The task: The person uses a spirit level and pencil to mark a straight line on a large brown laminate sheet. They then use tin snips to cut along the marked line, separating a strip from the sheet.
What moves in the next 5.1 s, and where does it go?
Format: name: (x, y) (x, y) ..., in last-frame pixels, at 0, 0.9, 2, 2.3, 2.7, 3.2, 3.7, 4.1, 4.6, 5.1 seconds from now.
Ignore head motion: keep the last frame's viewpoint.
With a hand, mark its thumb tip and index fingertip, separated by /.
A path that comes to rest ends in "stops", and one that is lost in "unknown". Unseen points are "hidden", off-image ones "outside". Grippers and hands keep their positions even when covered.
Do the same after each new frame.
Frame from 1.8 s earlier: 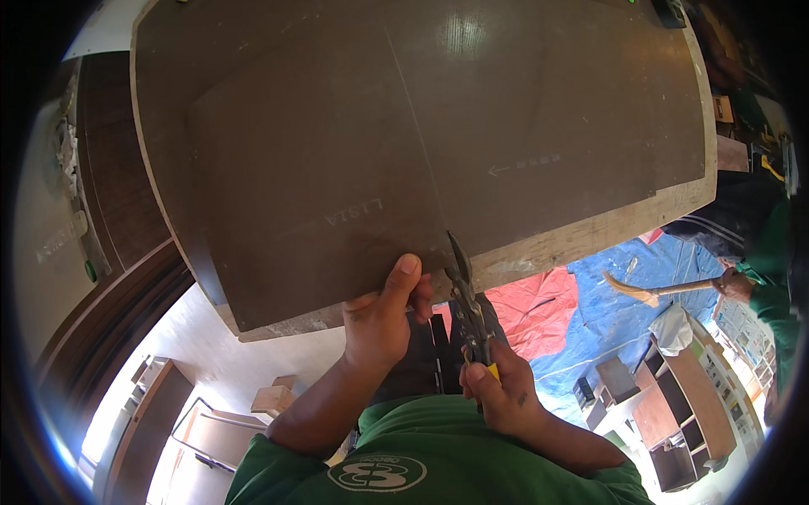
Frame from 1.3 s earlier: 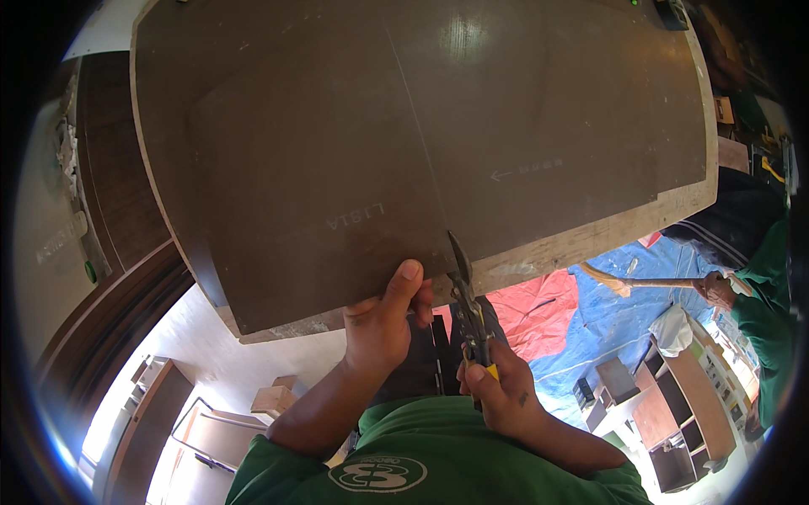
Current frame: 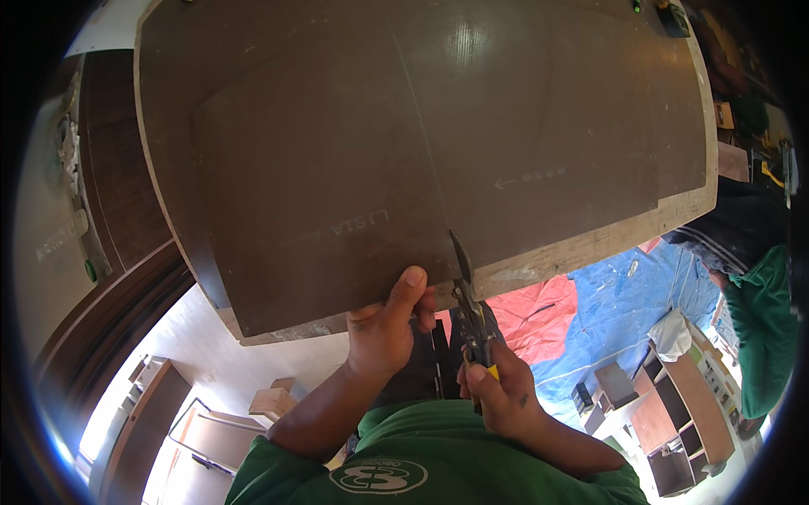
yellow-handled tin snips: (471, 312) (470, 311) (470, 310) (470, 308) (471, 310) (471, 309) (487, 300) stops
left hand: (412, 268)/(420, 273) (415, 272)/(420, 275) (413, 277)/(421, 285) (413, 278)/(421, 286) (414, 280)/(422, 288) (422, 294)/(428, 299) (409, 288)/(424, 223) (406, 291)/(428, 229) stops
right hand: (465, 369)/(465, 367) (465, 368)/(466, 366) (463, 365)/(465, 367) (463, 364)/(464, 364) (463, 365)/(465, 361) (464, 363)/(466, 361) (479, 350)/(481, 351) stops

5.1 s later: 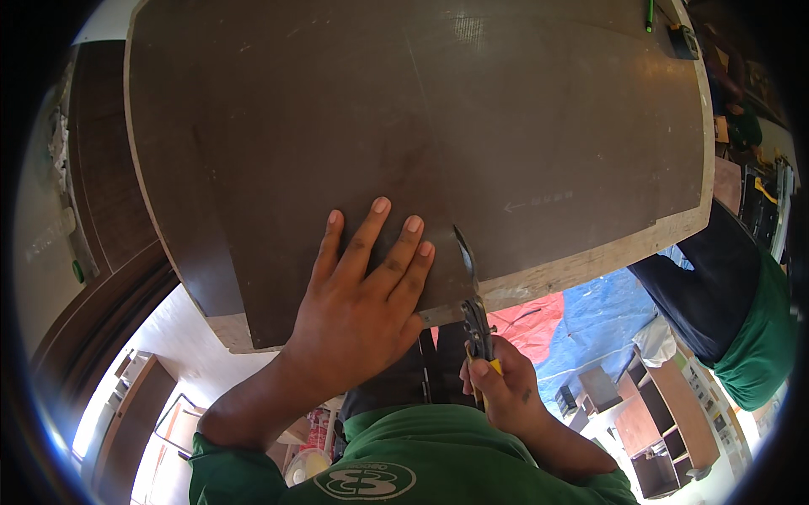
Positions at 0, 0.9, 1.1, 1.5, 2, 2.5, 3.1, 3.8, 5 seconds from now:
brown laminate sheet: (435, 175) (435, 182) (435, 183) (435, 186) (435, 189) (435, 190) (436, 194) (438, 199) (442, 210)

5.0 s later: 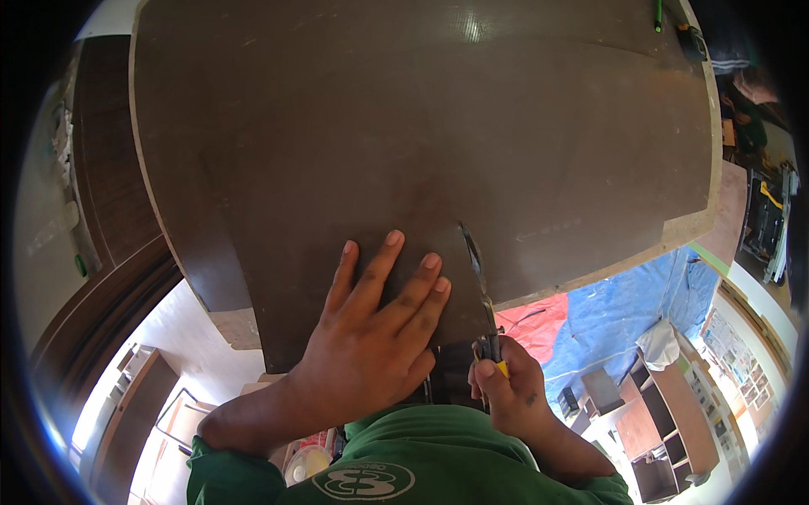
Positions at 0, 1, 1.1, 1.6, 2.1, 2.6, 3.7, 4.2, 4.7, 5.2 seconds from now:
brown laminate sheet: (447, 207) (447, 222) (448, 215) (450, 218) (456, 234) (457, 228) (458, 237) (461, 237) stops
yellow-handled tin snips: (488, 314) (487, 319) (489, 313) (491, 311) (496, 325) (498, 322) (500, 326) stops
left hand: (413, 348)/(435, 287) (413, 365)/(436, 304) (413, 365)/(436, 304) (418, 365)/(441, 302) (420, 371)/(448, 302) (418, 366)/(433, 274) (423, 374)/(435, 281) (422, 379)/(436, 286) (422, 383)/(438, 290) (422, 385)/(439, 292)
right hand: (473, 363)/(475, 360) (470, 371)/(471, 363) (471, 370)/(472, 362) (474, 363)/(473, 355) (478, 373)/(481, 366) (479, 370)/(479, 364) (485, 377)/(483, 371) (489, 377)/(490, 373) stops

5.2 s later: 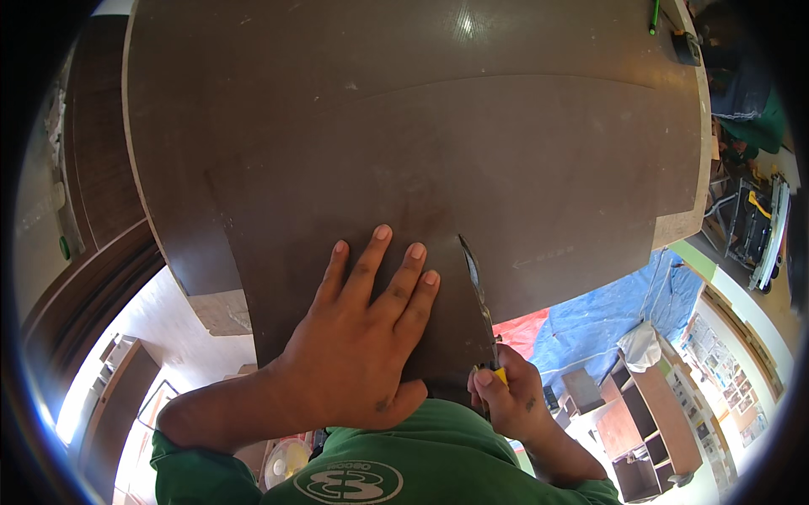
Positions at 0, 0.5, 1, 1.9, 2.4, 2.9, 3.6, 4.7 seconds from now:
brown laminate sheet: (447, 229) (448, 232) (449, 234) (451, 238) (452, 239) (452, 240) hidden (455, 249)

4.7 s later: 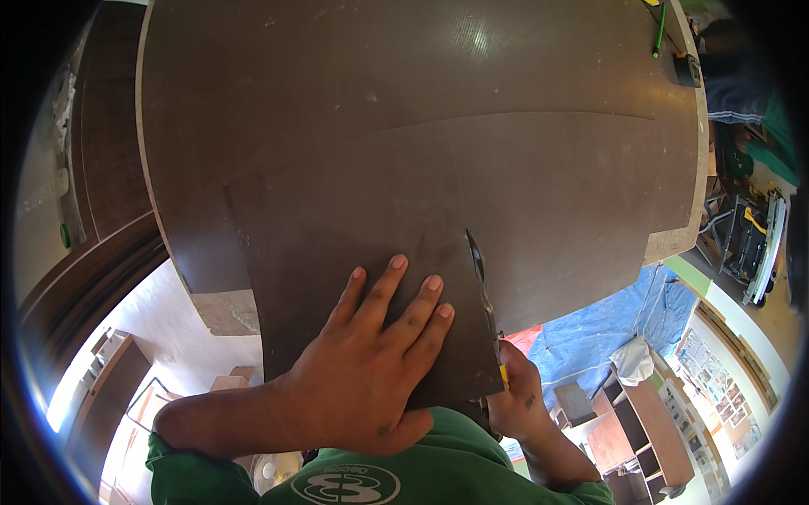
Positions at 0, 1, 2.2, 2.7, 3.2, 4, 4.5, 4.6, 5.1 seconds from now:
brown laminate sheet: (461, 258) (460, 276) (463, 267) stops
yellow-handled tin snips: (490, 316) (484, 333) (486, 324) (486, 322) (485, 319) (487, 315) stops

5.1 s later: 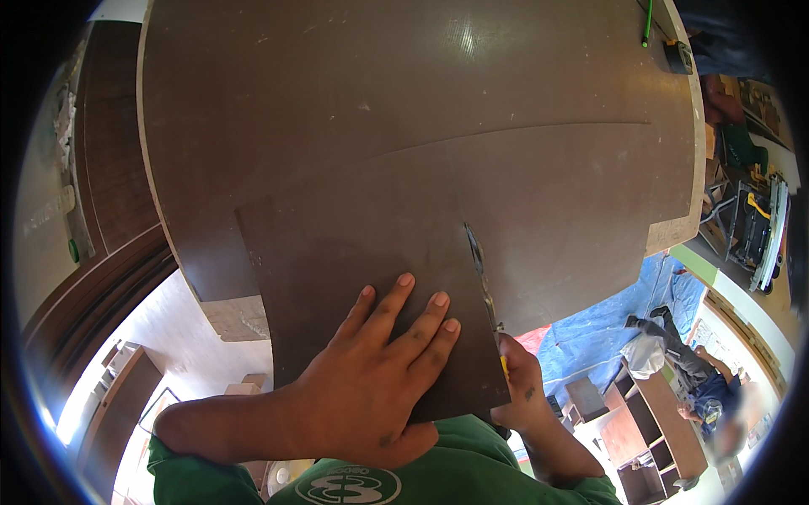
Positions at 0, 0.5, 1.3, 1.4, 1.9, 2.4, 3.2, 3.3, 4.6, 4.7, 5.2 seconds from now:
brown laminate sheet: (464, 270) (464, 271) (466, 273) (466, 270) (465, 263) (467, 261) (468, 263) (469, 262) hidden hidden (472, 256)
yellow-handled tin snips: (490, 309) (490, 304) (491, 303) (492, 301) (491, 300) (490, 297) (492, 301) (492, 301) (493, 291) stops
left hand: (419, 417)/(443, 325) (422, 421)/(446, 327) (427, 425)/(449, 328) (435, 426)/(455, 328) (421, 193)/(425, 162) (422, 190)/(426, 163) (417, 202)/(423, 164) (416, 204)/(422, 166) unknown
right hand: (477, 360)/(475, 344) (478, 356)/(474, 342) (480, 355)/(476, 340) (482, 353)/(479, 336) (482, 349)/(483, 335) (480, 345)/(480, 339) (482, 351)/(482, 342) (483, 351)/(482, 341) (486, 343)/(487, 335) stops

